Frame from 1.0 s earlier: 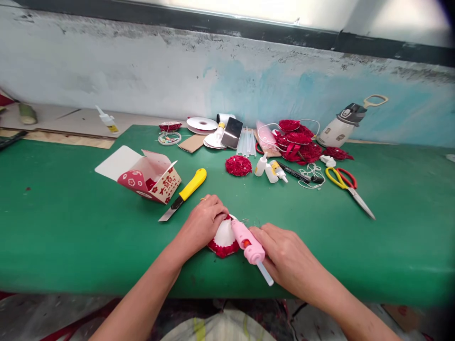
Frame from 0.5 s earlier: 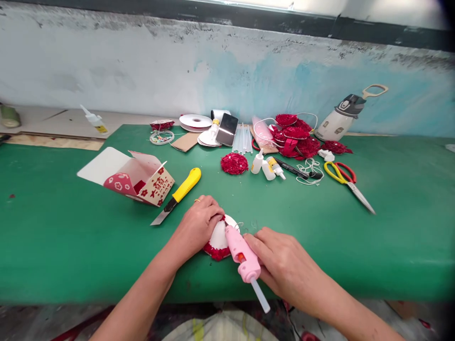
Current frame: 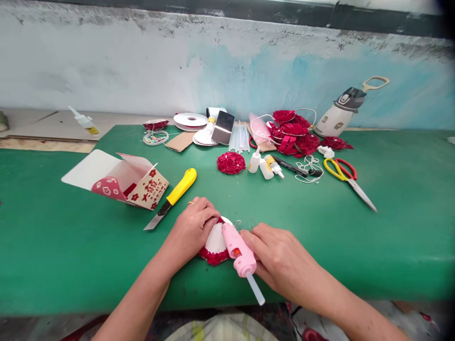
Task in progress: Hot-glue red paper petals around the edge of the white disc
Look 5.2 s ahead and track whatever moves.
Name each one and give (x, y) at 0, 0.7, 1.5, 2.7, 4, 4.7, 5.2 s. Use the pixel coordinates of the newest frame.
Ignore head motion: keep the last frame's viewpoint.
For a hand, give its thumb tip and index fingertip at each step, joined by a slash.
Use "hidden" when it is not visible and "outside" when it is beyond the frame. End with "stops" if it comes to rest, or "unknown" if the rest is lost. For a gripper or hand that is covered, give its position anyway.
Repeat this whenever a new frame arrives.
pink hot glue gun: (238, 249) (237, 248) (238, 251) (242, 249) (236, 252) (230, 254) (220, 260)
left hand: (216, 215)/(220, 219) (217, 216)/(221, 220) (216, 215)/(221, 219) (216, 215)/(220, 221) (207, 222)/(222, 215) (215, 214)/(222, 214) (210, 209)/(217, 206)
right hand: (247, 255)/(247, 253) (249, 253)/(244, 251) (257, 253)/(248, 259) (249, 256)/(248, 257) (242, 260)/(242, 254) (244, 256)/(241, 257) (237, 262)/(232, 263)

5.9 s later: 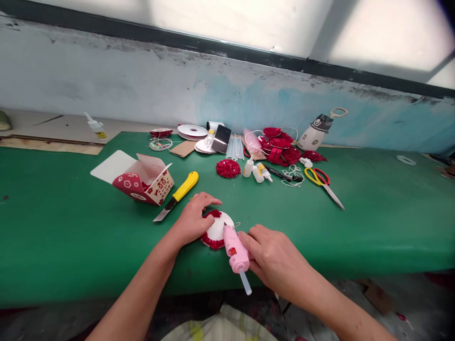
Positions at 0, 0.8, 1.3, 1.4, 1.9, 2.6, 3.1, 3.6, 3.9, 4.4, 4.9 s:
pink hot glue gun: (235, 248) (229, 240) (228, 243) (229, 243) (228, 242) (237, 237) (233, 237) (232, 238) (231, 238) (235, 235) (231, 238)
left hand: (209, 217)/(222, 205) (218, 211)/(221, 213) stops
right hand: (247, 253)/(245, 252) (240, 243)/(239, 243) (240, 245)/(238, 244) (240, 245)/(238, 244) (238, 245)/(237, 244) (244, 242)/(242, 237) (242, 241)/(240, 238) (242, 243)/(236, 235) (242, 242)/(238, 240) stops

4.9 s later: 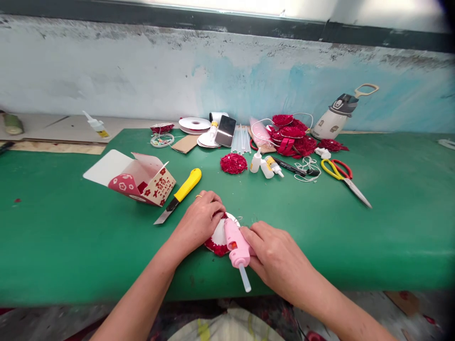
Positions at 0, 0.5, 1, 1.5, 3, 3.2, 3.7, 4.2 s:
pink hot glue gun: (236, 243) (234, 245) (239, 252) (235, 246) (259, 229) (255, 227) (240, 222) (261, 200)
left hand: (222, 211)/(225, 216) (223, 210)/(226, 215) (222, 210)/(226, 215) (223, 211)/(228, 214) (204, 196)/(213, 193) (200, 193)/(207, 188) (205, 196)/(212, 192) (205, 193)/(209, 184)
right hand: (248, 249)/(244, 246) (245, 251)/(242, 246) (254, 256)/(247, 254) (251, 247)/(247, 246) (259, 244)/(255, 240) (256, 242)/(247, 235) (244, 235)/(261, 238) (264, 206)/(274, 218)

